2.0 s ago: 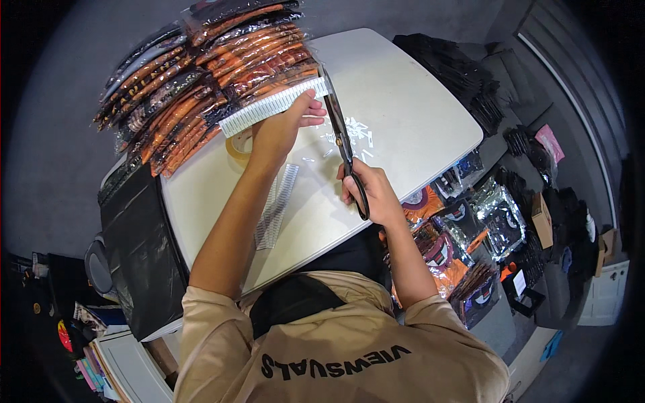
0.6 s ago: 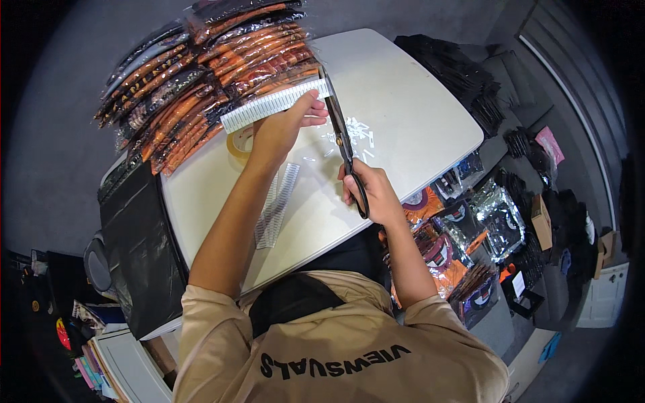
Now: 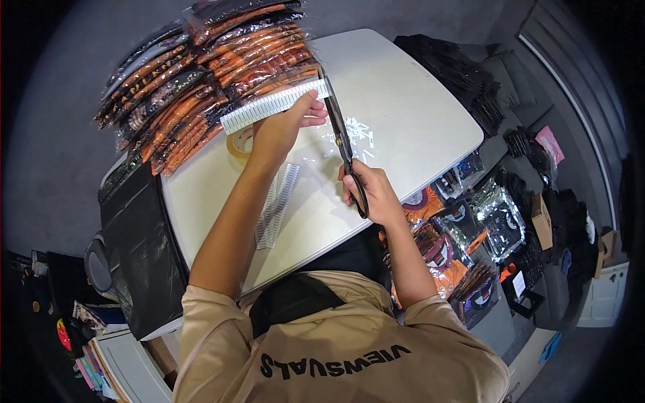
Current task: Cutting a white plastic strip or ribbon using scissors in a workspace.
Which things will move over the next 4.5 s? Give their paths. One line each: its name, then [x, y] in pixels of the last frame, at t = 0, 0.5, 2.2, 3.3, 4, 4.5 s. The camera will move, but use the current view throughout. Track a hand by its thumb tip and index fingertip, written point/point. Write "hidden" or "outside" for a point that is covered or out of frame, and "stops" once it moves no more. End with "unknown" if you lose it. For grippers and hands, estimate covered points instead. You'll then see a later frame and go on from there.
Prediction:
large black scissors: [341, 141] [340, 141] [377, 96] [345, 137] stops
white printed label strip: [274, 105] [274, 105] [307, 125] [277, 100] stops
left hand: [314, 93]/[318, 96] [314, 94]/[317, 94] [338, 126]/[336, 132] [309, 88]/[316, 88] [311, 89]/[318, 91] [313, 91]/[316, 93]
right hand: [342, 176]/[345, 181] [341, 176]/[346, 182] [351, 126]/[350, 132] [346, 174]/[347, 175] stops

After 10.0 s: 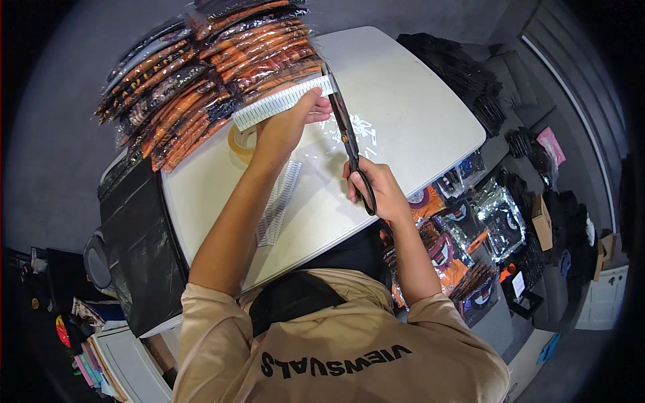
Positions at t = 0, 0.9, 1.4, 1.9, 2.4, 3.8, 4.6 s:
large black scissors: [347, 138] [347, 137] [346, 137] [351, 131] [367, 104] [357, 129] [349, 135]
white printed label strip: [282, 102] [281, 100] [280, 101] [278, 102] [295, 123] [296, 89] [295, 94]
left hand: [318, 91]/[321, 91] [316, 90]/[321, 91] [315, 90]/[320, 91] [313, 93]/[316, 95] [328, 119]/[327, 124] [318, 83]/[323, 92] [320, 87]/[327, 94]
right hand: [350, 171]/[349, 178] [349, 171]/[349, 179] [349, 171]/[350, 179] [350, 167]/[352, 174] [344, 145]/[349, 146] [350, 161]/[345, 165] [345, 169]/[343, 172]

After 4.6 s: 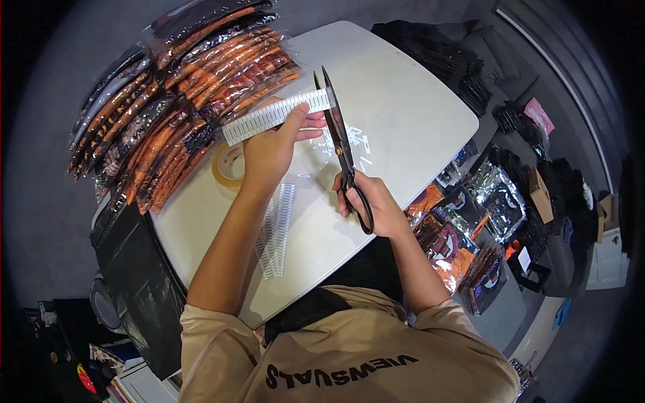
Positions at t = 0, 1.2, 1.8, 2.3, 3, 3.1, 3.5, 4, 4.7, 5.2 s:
left hand: [303, 103]/[311, 108] [302, 106]/[311, 112] [302, 105]/[311, 112] [301, 106]/[311, 112] [301, 106]/[312, 113] [302, 106]/[312, 113] [303, 106]/[311, 112] [294, 103]/[301, 107] [293, 101]/[299, 100] [298, 102]/[303, 101]

